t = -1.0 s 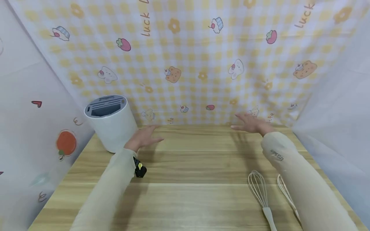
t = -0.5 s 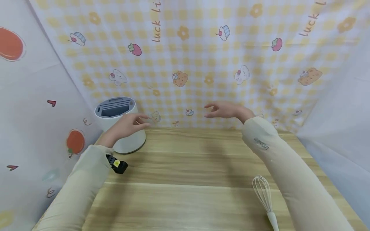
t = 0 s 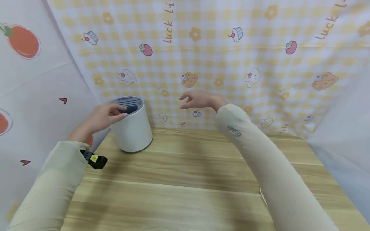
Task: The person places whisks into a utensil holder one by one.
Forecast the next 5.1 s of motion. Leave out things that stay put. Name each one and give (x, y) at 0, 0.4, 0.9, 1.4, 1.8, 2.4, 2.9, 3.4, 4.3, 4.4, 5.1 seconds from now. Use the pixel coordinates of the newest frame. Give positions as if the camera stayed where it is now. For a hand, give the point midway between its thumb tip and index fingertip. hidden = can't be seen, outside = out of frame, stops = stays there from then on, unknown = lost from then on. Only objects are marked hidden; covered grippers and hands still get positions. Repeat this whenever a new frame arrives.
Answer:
white cylindrical utensil holder: (131, 125) (131, 125) (128, 124) (129, 125) (134, 126) (152, 134) (170, 142) (189, 151) (215, 167) stops
left hand: (124, 112) (105, 108) (103, 109) (106, 109) (111, 112) (131, 120) (150, 126) (171, 136) (197, 153) stops
right hand: (177, 103) (153, 103) (137, 105) (135, 107) (141, 109) (162, 117) (182, 125) (205, 134) (238, 158) (239, 160) (268, 163)

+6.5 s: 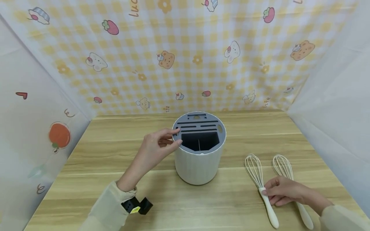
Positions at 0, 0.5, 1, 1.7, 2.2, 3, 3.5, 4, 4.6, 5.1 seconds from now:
white whisk: (262, 188) (261, 187) (256, 176) (247, 151) (232, 132) (184, 112) (182, 129) (184, 141) (189, 138) (196, 142)
right hand: (263, 194) (262, 191) (257, 180) (249, 157) (233, 139) (187, 121) (184, 135) (189, 147) (195, 142) (208, 131)

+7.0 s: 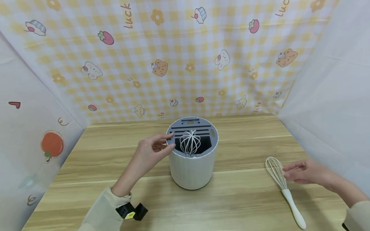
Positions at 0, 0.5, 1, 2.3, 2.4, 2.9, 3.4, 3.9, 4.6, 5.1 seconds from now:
white whisk: (285, 189) (285, 189) (285, 189) (273, 165) (272, 163) (247, 142) (220, 121) (195, 111) (197, 125) (198, 136)
right hand: (285, 174) (297, 192) (292, 200) unknown

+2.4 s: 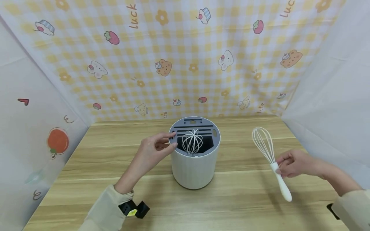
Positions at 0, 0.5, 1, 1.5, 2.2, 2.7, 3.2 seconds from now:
white whisk: (273, 163) (249, 142) (224, 120) (199, 111) (202, 125) (202, 135) (198, 136)
right hand: (277, 170) (252, 150) (225, 129) (201, 118) (202, 132) (203, 142) (198, 143)

